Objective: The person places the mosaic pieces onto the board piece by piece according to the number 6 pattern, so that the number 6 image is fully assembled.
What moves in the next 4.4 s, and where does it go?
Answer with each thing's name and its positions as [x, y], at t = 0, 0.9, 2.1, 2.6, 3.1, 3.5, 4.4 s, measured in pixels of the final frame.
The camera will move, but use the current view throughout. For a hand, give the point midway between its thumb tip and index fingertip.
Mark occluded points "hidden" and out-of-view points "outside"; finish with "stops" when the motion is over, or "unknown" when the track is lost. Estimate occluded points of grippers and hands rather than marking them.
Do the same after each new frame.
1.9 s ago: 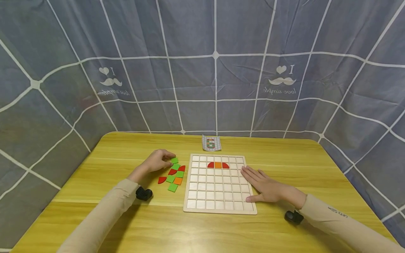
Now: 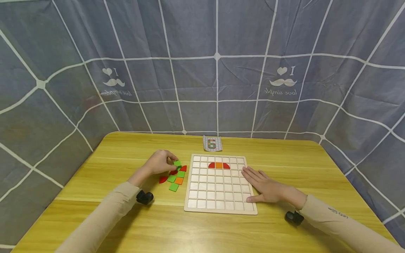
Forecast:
green square tile: [177, 164] [201, 167] [211, 170] stops
left hand: [174, 165] [199, 168] [208, 172] [209, 172] [209, 172] [207, 171] [188, 172]

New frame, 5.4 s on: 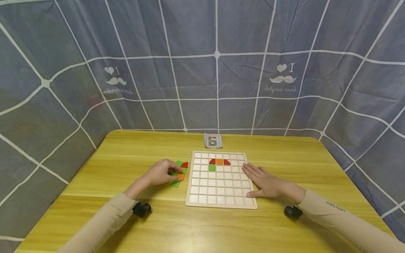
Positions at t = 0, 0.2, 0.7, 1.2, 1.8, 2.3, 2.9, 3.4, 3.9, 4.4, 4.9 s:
orange square tile: [181, 176] [181, 177] [181, 178] [182, 179] [182, 179] [183, 179] [186, 176] [195, 174] [205, 172] [211, 174] [213, 174]
left hand: [179, 178] [178, 178] [179, 179] [181, 180] [180, 182] [179, 181] [183, 179] [192, 176] [202, 174] [208, 175] [209, 176]

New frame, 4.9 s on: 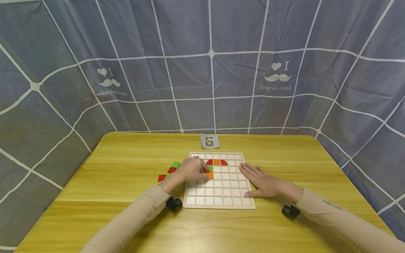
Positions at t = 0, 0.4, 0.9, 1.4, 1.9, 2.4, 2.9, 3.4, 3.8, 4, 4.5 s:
left hand: [206, 177] [207, 177] [206, 177] [206, 178] [205, 177] [199, 173] [190, 170] [179, 167] [174, 164] stops

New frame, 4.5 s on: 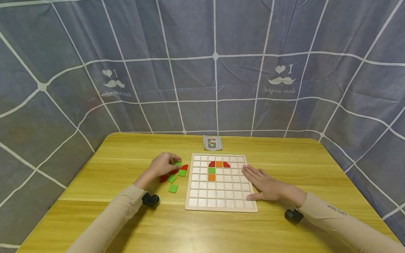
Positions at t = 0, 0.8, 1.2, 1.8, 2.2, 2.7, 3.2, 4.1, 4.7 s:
green square tile: [178, 164] [177, 164] [177, 164] [177, 165] [178, 165] [179, 165] [187, 167] [206, 169] [216, 175]
left hand: [177, 164] [174, 164] [173, 165] [174, 166] [174, 166] [175, 167] [184, 168] [204, 171] [213, 177]

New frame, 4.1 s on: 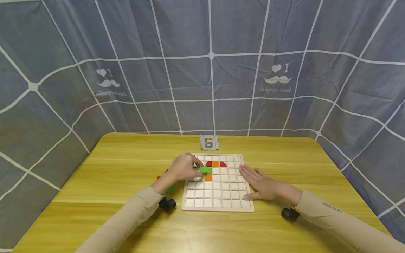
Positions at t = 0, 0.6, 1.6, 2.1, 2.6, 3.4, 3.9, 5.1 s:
green square tile: [202, 169] [213, 175] [216, 177] stops
left hand: [200, 171] [210, 177] [212, 179] [213, 179] [212, 178] [194, 169] [181, 166] [179, 167]

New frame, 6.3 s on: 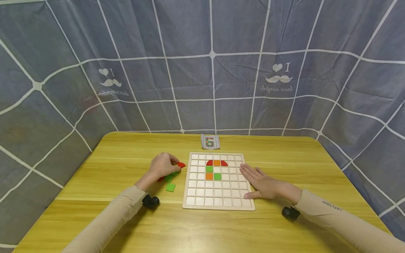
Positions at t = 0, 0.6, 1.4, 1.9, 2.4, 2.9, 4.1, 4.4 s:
red quarter-circle tile: [181, 164] [187, 164] [205, 169] [217, 172] [221, 174] [224, 176] stops
left hand: [176, 167] [182, 166] [200, 171] [213, 174] [217, 177] [219, 177] [221, 178] [217, 176]

